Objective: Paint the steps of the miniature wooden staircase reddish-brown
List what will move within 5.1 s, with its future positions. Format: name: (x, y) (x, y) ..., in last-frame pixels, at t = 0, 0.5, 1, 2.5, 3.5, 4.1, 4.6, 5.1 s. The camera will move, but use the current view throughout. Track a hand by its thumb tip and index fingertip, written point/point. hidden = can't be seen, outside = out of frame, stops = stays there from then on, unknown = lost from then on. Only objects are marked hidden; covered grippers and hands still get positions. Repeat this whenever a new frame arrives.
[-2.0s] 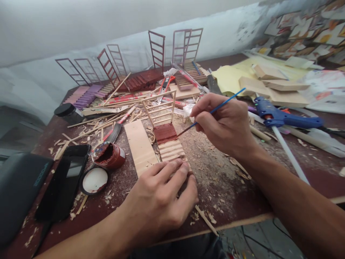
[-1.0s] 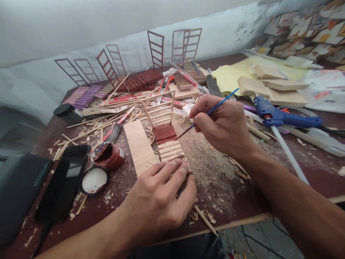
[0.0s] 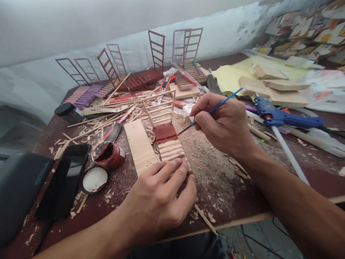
thin blue-handled paintbrush: (210, 112) (209, 112) (200, 121) (105, 137) (192, 106) (193, 112) (191, 110) (191, 109)
left hand: (191, 194)/(194, 178) (190, 193)/(194, 178) (192, 192)/(192, 176) (184, 186)/(184, 185) (189, 189)/(186, 181) (188, 185)/(188, 169) (185, 181)/(186, 168) (187, 180)/(187, 167)
right hand: (198, 115)/(192, 120) (197, 116)/(192, 120) (184, 126)/(179, 128) (99, 142)/(98, 146) (184, 109)/(178, 113) (175, 114)/(169, 122) (176, 103)/(172, 122) (181, 103)/(176, 127)

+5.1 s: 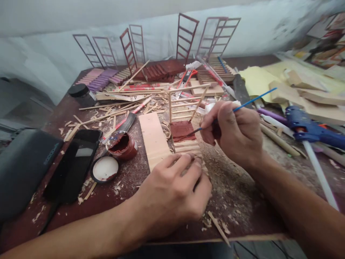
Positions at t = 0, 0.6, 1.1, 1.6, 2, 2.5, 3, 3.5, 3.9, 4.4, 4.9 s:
thin blue-handled paintbrush: (232, 112) (225, 116) (222, 119) (223, 123) (221, 124) (221, 124) (225, 124) (231, 127) (228, 129) (249, 124) (230, 131)
right hand: (221, 103)/(204, 129) (218, 106)/(203, 131) (211, 111)/(199, 134) (208, 117)/(199, 140) (205, 120)/(199, 143) (205, 119)/(200, 143) (206, 122)/(201, 144) (212, 123)/(204, 143) (207, 127)/(201, 142) (229, 115)/(217, 142) (207, 128)/(203, 145)

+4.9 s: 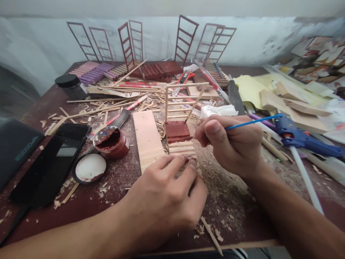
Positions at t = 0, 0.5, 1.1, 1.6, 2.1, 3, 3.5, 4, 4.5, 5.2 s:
thin blue-handled paintbrush: (230, 128) (231, 125) (236, 118) (237, 125) (208, 113) hidden (239, 108) (233, 111) stops
left hand: (198, 189)/(203, 175) (198, 190)/(204, 174) (199, 191)/(202, 175) (201, 192)/(201, 178) (212, 208)/(199, 191) (207, 209)/(198, 192) (206, 202)/(202, 188) (208, 204)/(204, 186) stops
right hand: (206, 124)/(200, 143) (210, 119)/(201, 145) (215, 109)/(215, 138) (219, 117)/(207, 141) (204, 97)/(191, 120) unknown

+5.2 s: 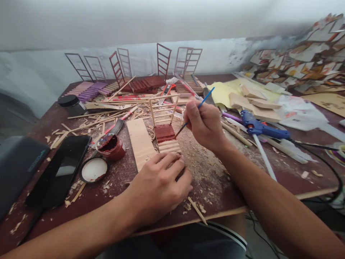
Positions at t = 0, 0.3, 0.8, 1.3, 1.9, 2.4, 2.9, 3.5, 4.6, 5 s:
thin blue-handled paintbrush: (195, 112) (191, 115) (193, 114) (189, 114) (188, 113) (186, 114) (194, 111) (205, 108) stops
left hand: (192, 184)/(188, 172) (191, 184)/(189, 172) (192, 184)/(189, 172) (193, 183)/(189, 172) (193, 183)/(189, 172) (192, 182)/(189, 173) (192, 181)/(189, 171) (174, 148)/(167, 148) (172, 149)/(167, 153) (170, 149)/(166, 155)
right hand: (189, 102)/(187, 123) (181, 109)/(186, 127) (183, 106)/(185, 127) (178, 110)/(179, 128) (177, 110)/(180, 127) (176, 110)/(178, 128) (185, 100)/(187, 123) (203, 92)/(193, 120) stops

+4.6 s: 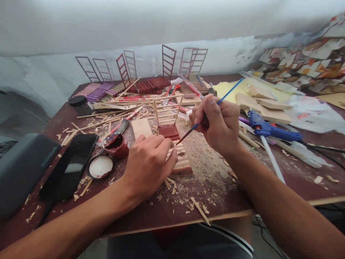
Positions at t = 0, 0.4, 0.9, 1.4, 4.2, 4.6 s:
thin blue-handled paintbrush: (209, 112) (211, 111) (200, 113) (194, 116) (200, 116) (198, 116)
left hand: (175, 149)/(171, 152) (173, 149)/(170, 154) (193, 181)/(186, 184) (194, 182)/(189, 183) unknown
right hand: (208, 95)/(198, 123) (208, 94)/(199, 122) (190, 104)/(192, 126) (183, 109)/(190, 126) (190, 111)/(182, 128) (188, 113)/(184, 130)

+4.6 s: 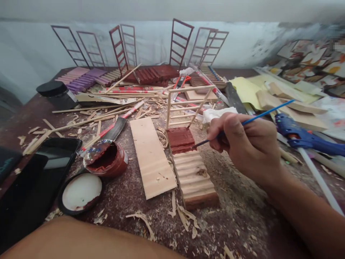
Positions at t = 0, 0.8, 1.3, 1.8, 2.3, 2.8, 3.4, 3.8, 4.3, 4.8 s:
thin blue-handled paintbrush: (243, 124) (268, 122) (266, 125) (261, 123) (262, 132) (255, 141) (258, 147) (276, 133) (264, 137) (265, 138)
right hand: (224, 116)/(210, 141) (250, 110)/(231, 140) (244, 112)/(231, 143) (240, 112)/(227, 142) (227, 126)/(220, 150) (211, 140)/(208, 158) (211, 149)/(208, 158) (236, 129)/(224, 151) (230, 133)/(221, 154) (233, 134)/(224, 155)

